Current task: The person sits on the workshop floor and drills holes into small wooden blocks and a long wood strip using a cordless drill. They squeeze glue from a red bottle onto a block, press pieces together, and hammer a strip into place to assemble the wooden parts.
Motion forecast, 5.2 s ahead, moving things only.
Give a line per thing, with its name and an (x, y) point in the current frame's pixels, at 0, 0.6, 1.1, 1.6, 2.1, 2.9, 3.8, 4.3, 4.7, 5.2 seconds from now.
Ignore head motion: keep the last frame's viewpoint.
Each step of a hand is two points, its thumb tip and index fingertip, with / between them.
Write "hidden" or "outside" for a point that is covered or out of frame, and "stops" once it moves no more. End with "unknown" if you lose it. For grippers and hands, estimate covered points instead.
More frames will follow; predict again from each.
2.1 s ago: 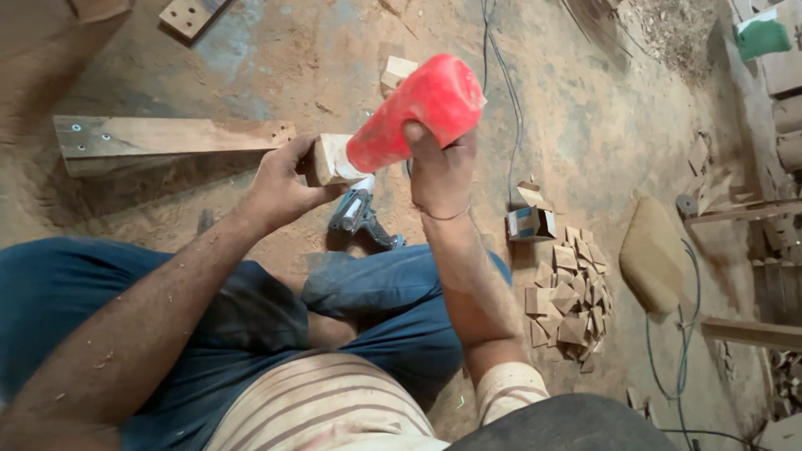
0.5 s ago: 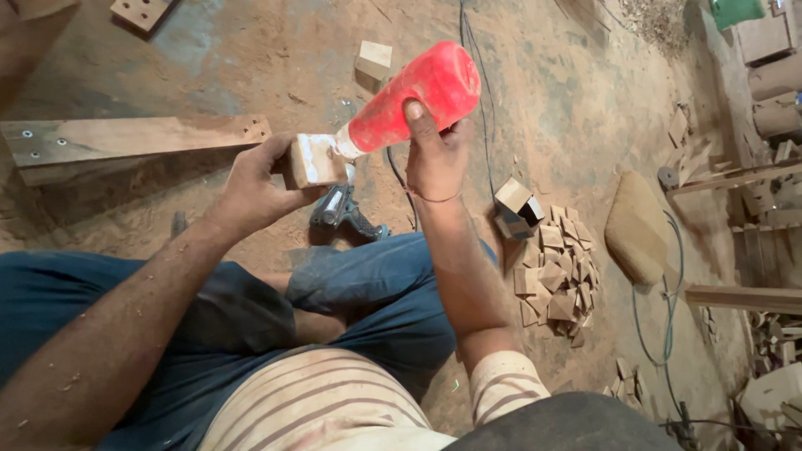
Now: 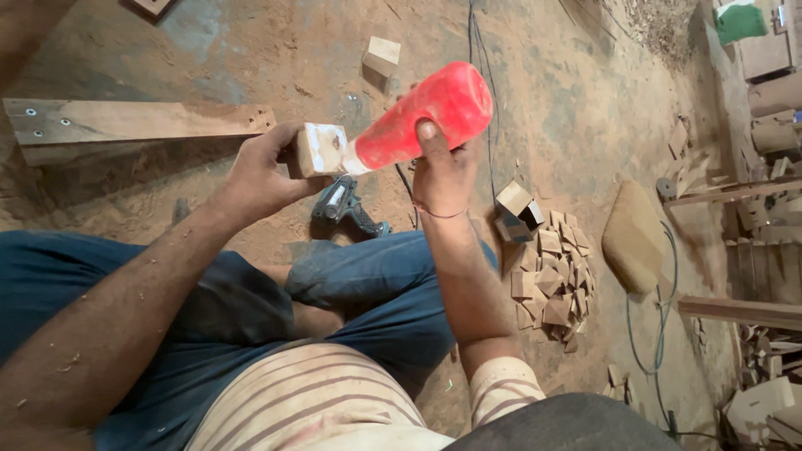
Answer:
red glue bottle: (421, 119) (417, 101) (423, 97) (474, 117) (494, 193) (521, 235) (513, 243) stops
small wooden block: (321, 150) (323, 154) (326, 154) (316, 149) (313, 171) (314, 158) (308, 143) (310, 137) stops
left hand: (329, 182)/(314, 132) (333, 185)/(318, 134) (333, 185)/(318, 136) (326, 173)/(302, 131) (331, 206)/(314, 177) (324, 182)/(310, 137) (322, 175)/(300, 110) (322, 166)/(301, 116) (321, 166)/(299, 114) (322, 165)/(297, 111)
right hand: (425, 128)/(438, 90) (425, 106)/(438, 77) (431, 99)/(446, 74) (505, 99)/(477, 89) (481, 210)/(493, 193) (469, 228)/(480, 213) (289, 186)/(316, 100) (295, 221)/(304, 141) (292, 224)/(292, 142) (313, 213)/(331, 131)

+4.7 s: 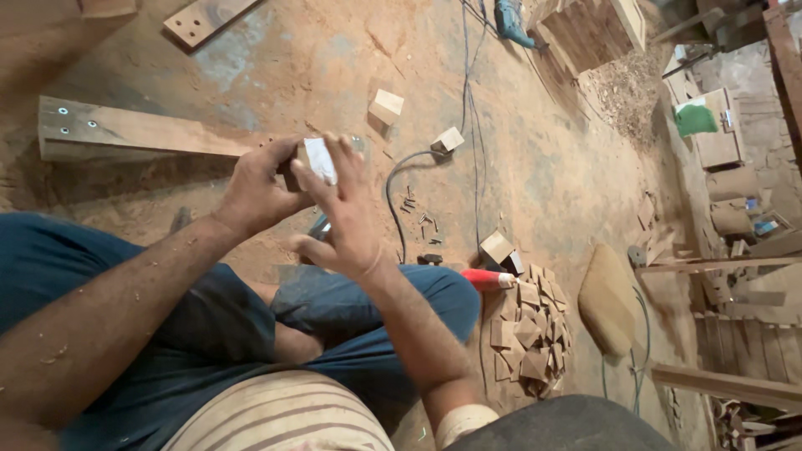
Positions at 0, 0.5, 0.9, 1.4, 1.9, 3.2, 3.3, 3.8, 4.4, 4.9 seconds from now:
left hand: (324, 189)/(310, 143) (325, 188)/(309, 140) (325, 186)/(310, 140) (327, 193)/(316, 142) (328, 194)/(319, 144) (324, 187)/(307, 143) (326, 188)/(310, 143) (322, 183)/(303, 142) (313, 193)/(310, 164) (309, 193)/(305, 160)
right hand: (292, 236)/(304, 164) (313, 225)/(338, 158) (298, 246)/(318, 176) (344, 194)/(357, 137) (324, 205)/(339, 148) (326, 225)/(345, 169) (344, 217)/(359, 172) (346, 203)/(364, 164) (322, 180)/(346, 149) (337, 188)/(344, 176)

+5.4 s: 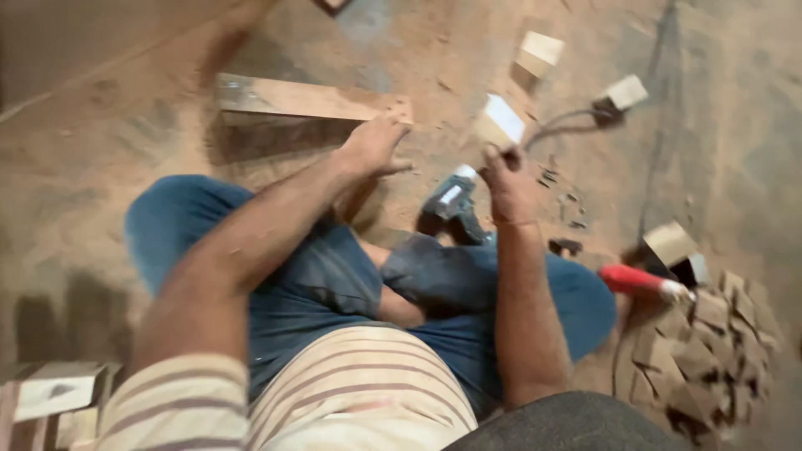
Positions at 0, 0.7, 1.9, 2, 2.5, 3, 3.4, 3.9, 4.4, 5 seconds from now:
small wooden block: (499, 127) (484, 123) (428, 158) (428, 159) (423, 160) (423, 161) (423, 162) (425, 164) (412, 177) (392, 162)
long drilled wood strip: (313, 101) (305, 105) (328, 129) (330, 130) (327, 132) (326, 134) (327, 134) (329, 135) (329, 140) (311, 132)
left hand: (417, 166)/(410, 124) (378, 122)/(387, 100) (401, 170)/(411, 118) (406, 170)/(415, 119) (407, 176)/(412, 124) (405, 180)/(409, 125) (407, 179)/(411, 124) (409, 179)/(414, 128) (407, 177)/(416, 132) (388, 161)/(393, 124)
right hand: (491, 148)/(495, 140) (477, 141)/(480, 129) (415, 177)/(431, 137) (416, 178)/(431, 137) (411, 180)/(426, 138) (412, 181)/(427, 139) (412, 181)/(427, 139) (413, 181)/(427, 137) (415, 172)/(436, 136) (414, 167)/(425, 153)

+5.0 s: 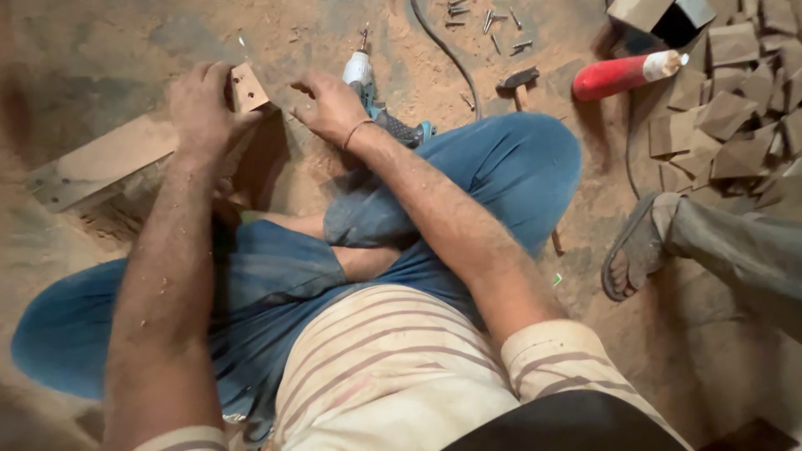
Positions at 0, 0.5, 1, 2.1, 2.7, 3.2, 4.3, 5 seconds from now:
left hand: (262, 110)/(231, 65) (256, 120)/(225, 74) (248, 126)/(223, 75) (264, 117)/(233, 71) (253, 120)/(232, 73) (254, 119)/(233, 76) (248, 129)/(222, 79) (248, 129)/(225, 79)
right hand: (285, 102)/(288, 77) (274, 110)/(275, 89) (265, 127)/(262, 97) stops

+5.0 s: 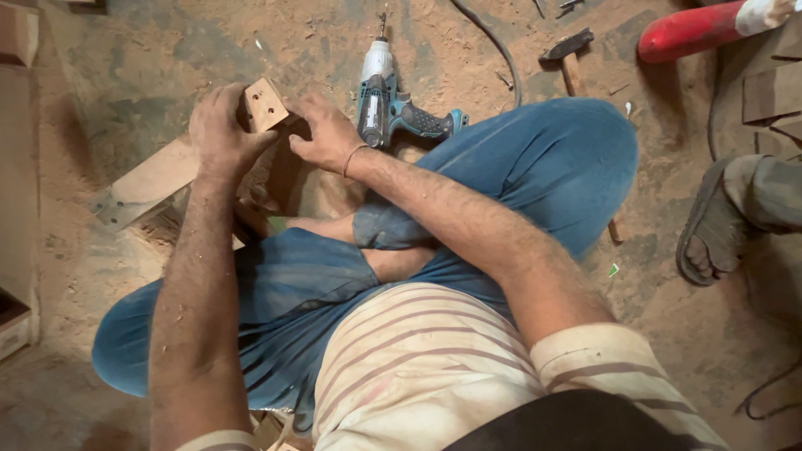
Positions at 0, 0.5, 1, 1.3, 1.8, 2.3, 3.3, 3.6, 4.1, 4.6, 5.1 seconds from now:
left hand: (274, 135)/(245, 88) (274, 133)/(247, 88) (295, 123)/(257, 76) (286, 122)/(258, 77) (284, 120)/(257, 76) (287, 125)/(257, 78) (285, 125)/(256, 77) (285, 124)/(255, 78) (285, 125)/(258, 79) stops
right hand: (291, 136)/(282, 99) (290, 130)/(283, 94) (295, 132)/(284, 95) (296, 132)/(281, 92) (292, 134)/(280, 90) (293, 133)/(284, 82) (294, 134)/(285, 91) (293, 135)/(283, 92) (288, 138)/(276, 83) (291, 139)/(273, 87) (302, 73)/(305, 42)

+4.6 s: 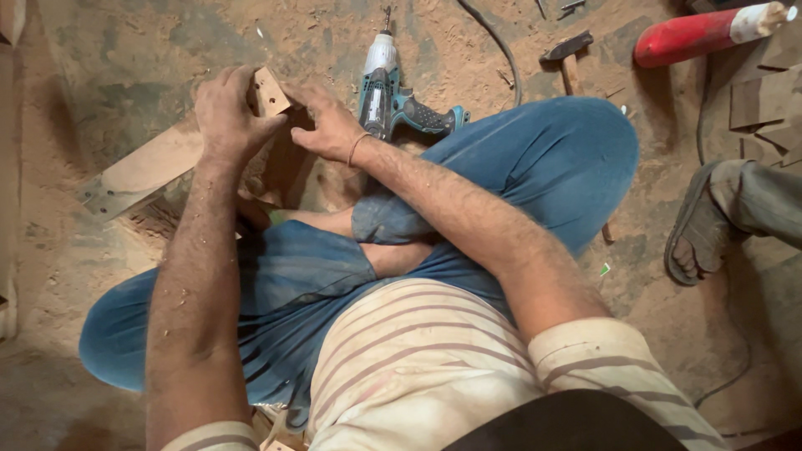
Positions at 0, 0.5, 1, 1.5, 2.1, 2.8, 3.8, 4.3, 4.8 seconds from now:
long drilled wood strip: (183, 147) (182, 144) (183, 148) (273, 94) (272, 93) (164, 146) (162, 149) (269, 84) hidden
metal screw: hidden hidden hidden outside outside (281, 79) (260, 89) hidden hidden
left hand: (282, 117)/(255, 69) (286, 112)/(260, 65) (295, 110)/(265, 67) (295, 115)/(267, 83) (290, 114)/(265, 67) (292, 88)/(262, 47) (280, 91)/(262, 55) (296, 102)/(272, 79) unknown
right hand: (289, 131)/(271, 77) (302, 64)/(306, 33) unknown

